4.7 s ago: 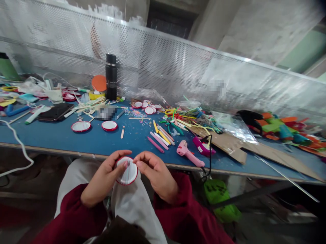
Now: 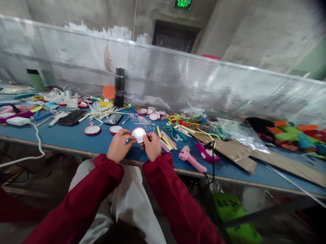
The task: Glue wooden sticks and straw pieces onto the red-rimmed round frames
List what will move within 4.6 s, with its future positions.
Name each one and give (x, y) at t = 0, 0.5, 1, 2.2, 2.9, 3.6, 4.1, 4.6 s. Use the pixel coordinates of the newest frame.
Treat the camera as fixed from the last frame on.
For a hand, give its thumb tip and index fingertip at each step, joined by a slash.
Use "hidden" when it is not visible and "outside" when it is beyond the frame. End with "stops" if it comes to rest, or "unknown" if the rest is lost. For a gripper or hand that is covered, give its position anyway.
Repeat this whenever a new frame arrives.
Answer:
left hand: (135, 140)/(136, 140) (135, 140)/(135, 142) (134, 141)/(134, 143) (136, 130)/(138, 128) (133, 130)/(136, 130) (136, 131)/(135, 132) (133, 131)/(132, 132) (137, 133)/(139, 128)

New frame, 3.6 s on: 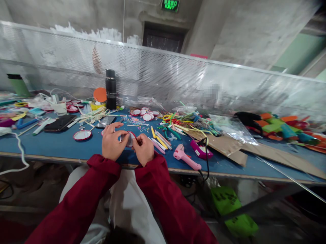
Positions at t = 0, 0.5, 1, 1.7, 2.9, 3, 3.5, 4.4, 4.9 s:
red-rimmed round frame: (129, 140) (128, 140) (128, 139) (127, 140) (126, 141) (127, 141) (127, 141) (133, 134) (135, 134)
left hand: (128, 134)/(128, 135) (125, 133)/(124, 134) (129, 135)/(131, 130) (127, 134)/(130, 132) (125, 134)/(125, 135) (125, 134)/(125, 135) (125, 133)/(124, 134) (132, 139)/(133, 139) (133, 141)/(133, 142)

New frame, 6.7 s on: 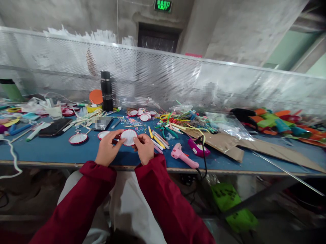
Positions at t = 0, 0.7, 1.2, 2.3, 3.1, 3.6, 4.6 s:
red-rimmed round frame: (128, 138) (126, 139) (131, 137) (124, 142) (127, 141) (126, 141) (109, 152)
left hand: (125, 138)/(125, 131) (121, 136)/(125, 136) (125, 140)/(128, 137) (122, 136)/(124, 135) (133, 150)/(128, 132) (127, 141)/(127, 131) (104, 143)/(104, 144)
right hand: (134, 137)/(136, 140) (133, 138)/(133, 140) (139, 138)/(137, 138) (131, 139)/(131, 142) (136, 136)/(133, 135) (135, 137)/(133, 135) (153, 152)/(151, 151)

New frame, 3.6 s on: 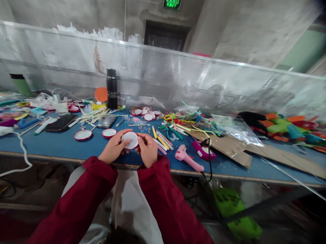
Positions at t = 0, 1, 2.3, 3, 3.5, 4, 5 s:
red-rimmed round frame: (130, 140) (113, 150) hidden (113, 151) stops
flat wooden stick: hidden (122, 140) hidden (161, 184) (160, 173) (159, 184) (148, 146)
pink hot glue gun: (186, 157) (186, 157) (186, 157) (183, 156) (199, 163) (183, 159) (175, 170)
left hand: (132, 140)/(132, 130) (109, 141)/(108, 142) unknown
right hand: (140, 136)/(137, 135) (158, 153)/(155, 152) (189, 165)/(188, 165) (190, 169)/(189, 157) (184, 164)/(176, 165) (165, 161)/(167, 163) (175, 182)/(164, 172)

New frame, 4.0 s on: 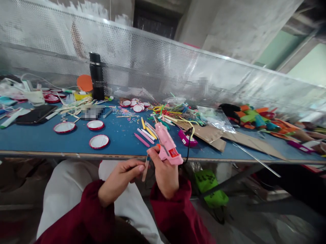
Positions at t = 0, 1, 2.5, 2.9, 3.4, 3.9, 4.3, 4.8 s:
flat wooden stick: (146, 169) (135, 135) stops
pink hot glue gun: (167, 145) (160, 155) (155, 155) (154, 155) (154, 157) (154, 160) (154, 162) (154, 157)
left hand: (146, 167)/(147, 174) (137, 126)/(138, 126) (138, 129)/(137, 132) stops
right hand: (151, 148)/(153, 150) (159, 165)/(150, 158) (157, 166)/(146, 168) (157, 166)/(146, 170) (157, 168)/(147, 175) (156, 171)/(148, 179) (156, 172)/(149, 183) (158, 168)/(146, 167)

